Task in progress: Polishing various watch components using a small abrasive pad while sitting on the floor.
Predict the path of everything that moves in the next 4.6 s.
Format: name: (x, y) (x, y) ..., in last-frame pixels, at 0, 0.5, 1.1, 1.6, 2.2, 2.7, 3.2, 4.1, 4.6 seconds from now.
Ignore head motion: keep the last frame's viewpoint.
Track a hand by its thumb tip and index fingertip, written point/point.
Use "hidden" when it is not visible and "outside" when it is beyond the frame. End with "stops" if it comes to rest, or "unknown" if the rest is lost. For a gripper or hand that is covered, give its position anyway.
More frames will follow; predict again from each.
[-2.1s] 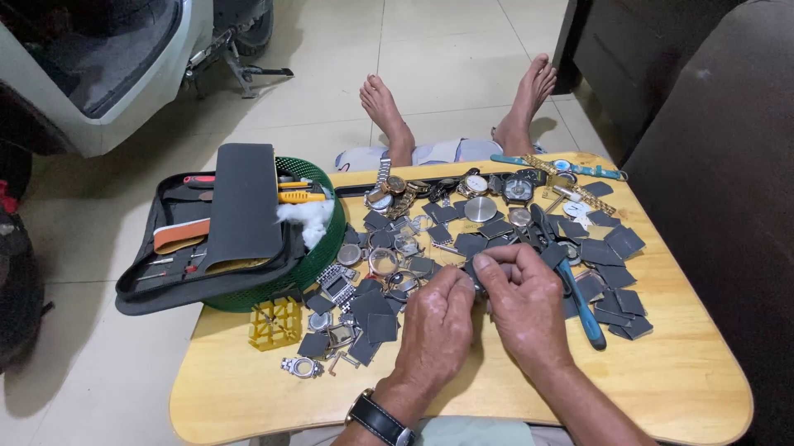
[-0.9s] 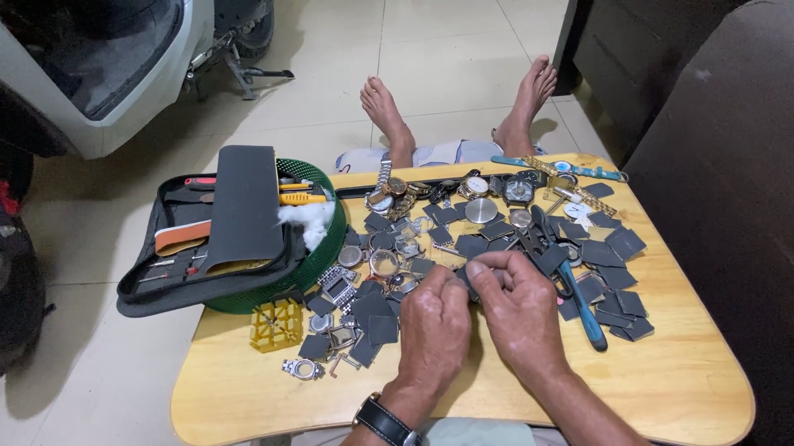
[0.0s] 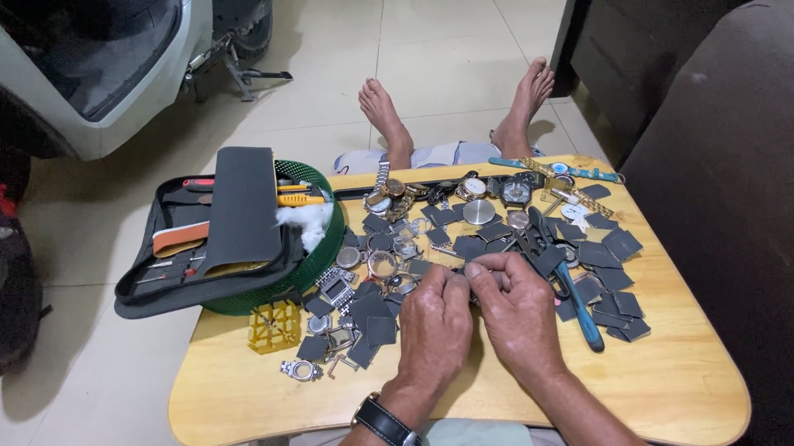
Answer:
left hand: (457, 281)/(465, 302) (457, 285)/(465, 306) (464, 285)/(466, 312) (473, 290)/(467, 319) (457, 290)/(467, 309) (463, 292)/(467, 318) (465, 294)/(469, 321) (458, 289)/(467, 315) (465, 292)/(472, 312)

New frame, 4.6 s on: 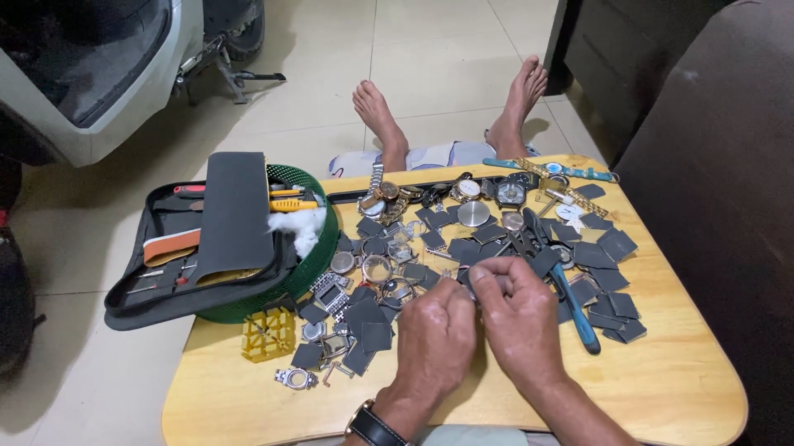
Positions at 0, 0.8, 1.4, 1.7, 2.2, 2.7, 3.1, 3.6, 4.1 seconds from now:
left hand: (459, 297)/(467, 317) (455, 298)/(461, 324) (468, 306)/(471, 334) (462, 304)/(465, 327) (458, 302)/(464, 327) (455, 298)/(459, 322) (457, 297)/(458, 325) (468, 293)/(464, 324) (456, 294)/(460, 319)
right hand: (476, 279)/(474, 274) (470, 279)/(466, 278) (477, 275)/(473, 269) (475, 273)/(469, 271) (471, 277)/(467, 276) (465, 279)/(451, 273) (465, 274)/(471, 280) (472, 270)/(469, 267) (481, 269)/(490, 265)

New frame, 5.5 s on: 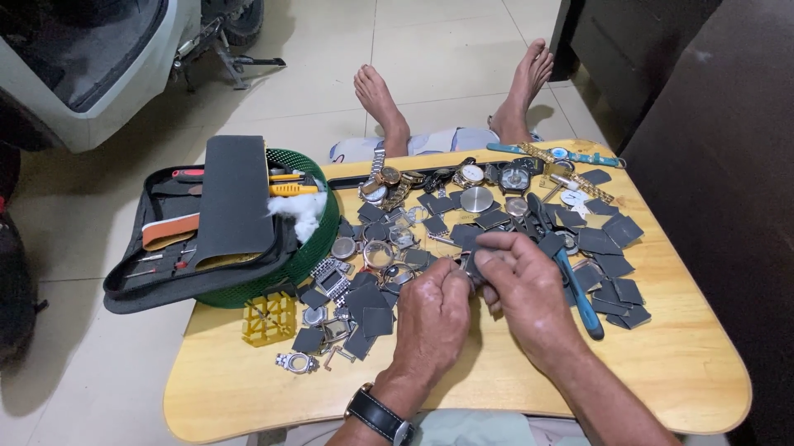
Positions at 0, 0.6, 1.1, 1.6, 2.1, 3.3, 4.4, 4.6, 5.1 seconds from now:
left hand: (456, 277)/(466, 300) (458, 281)/(469, 302) (457, 278)/(465, 304) (461, 281)/(471, 305) (468, 288)/(472, 312) (456, 281)/(460, 305) (462, 279)/(466, 310) (459, 273)/(459, 307) (458, 282)/(468, 303)

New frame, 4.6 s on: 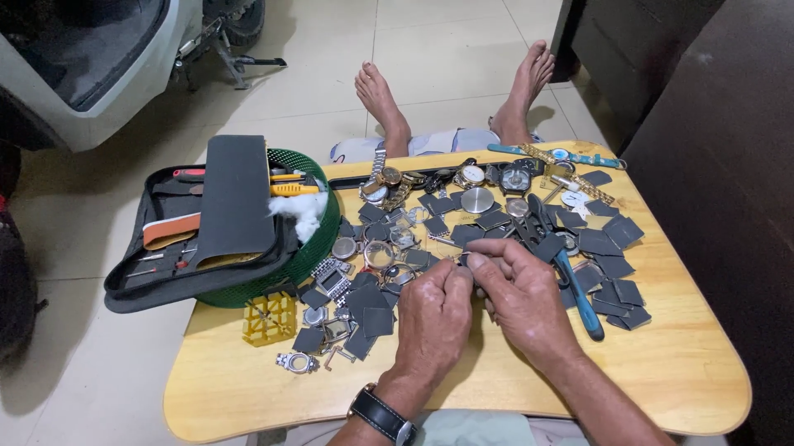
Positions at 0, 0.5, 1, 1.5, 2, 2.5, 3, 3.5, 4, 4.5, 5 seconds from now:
left hand: (460, 273)/(460, 307) (459, 282)/(469, 303) (455, 281)/(464, 299) (467, 288)/(471, 309) (457, 282)/(467, 304) (455, 281)/(462, 302) (459, 281)/(469, 301) (463, 284)/(469, 306) (464, 285)/(468, 308) (468, 288)/(471, 308) (462, 282)/(468, 305)
right hand: (475, 264)/(466, 253) (478, 260)/(472, 253) (479, 260)/(474, 251) (479, 257)/(471, 249) (477, 258)/(469, 250) (472, 261)/(466, 247) (474, 259)/(472, 247) (479, 257)/(476, 244) (479, 254)/(474, 242) (479, 252)/(478, 244) (480, 257)/(488, 242)

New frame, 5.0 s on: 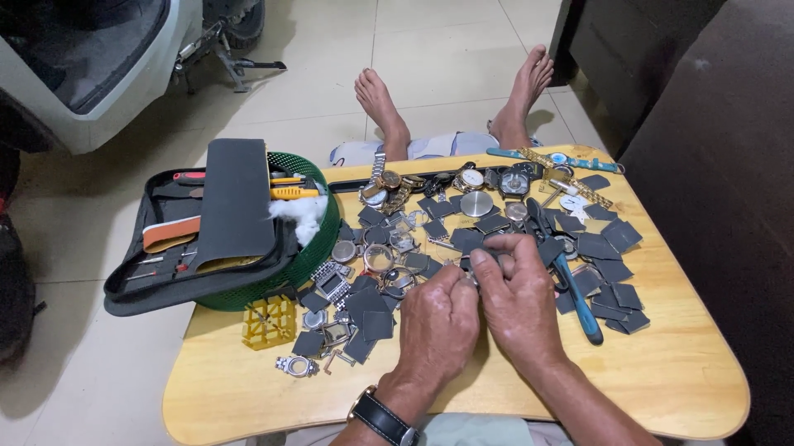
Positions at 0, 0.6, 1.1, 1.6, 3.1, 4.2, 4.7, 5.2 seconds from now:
right hand: (479, 261)/(487, 246) (487, 258)/(481, 246) (479, 262)/(485, 254) (476, 262)/(472, 261) (473, 261)/(474, 261) (471, 256)/(470, 255) (472, 261)/(468, 263) (474, 256)/(470, 247)

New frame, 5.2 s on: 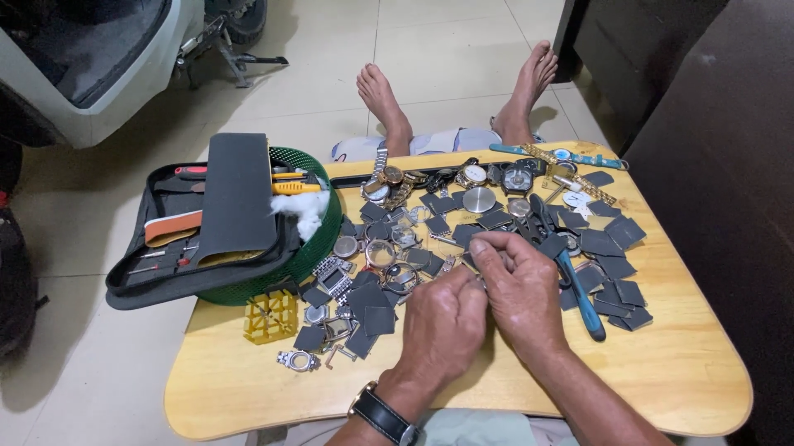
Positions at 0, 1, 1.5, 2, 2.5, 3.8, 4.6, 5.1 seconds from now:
silver metal watch case: (478, 280) (465, 271) (464, 268) (466, 276) (469, 278) (473, 277) (466, 271) (474, 275)
left hand: (471, 289)/(475, 314) (457, 281)/(465, 303) (456, 278)/(462, 302) (451, 275)/(459, 298) (460, 279)/(464, 305) (468, 285)/(467, 304) (455, 279)/(461, 299) (467, 276)/(468, 301)
right hand: (475, 251)/(471, 242) (476, 257)/(467, 260) (472, 258)/(467, 259) (470, 263)/(461, 244) (474, 260)/(462, 243) (478, 257)/(465, 244) (472, 256)/(470, 252) (480, 255)/(480, 238)

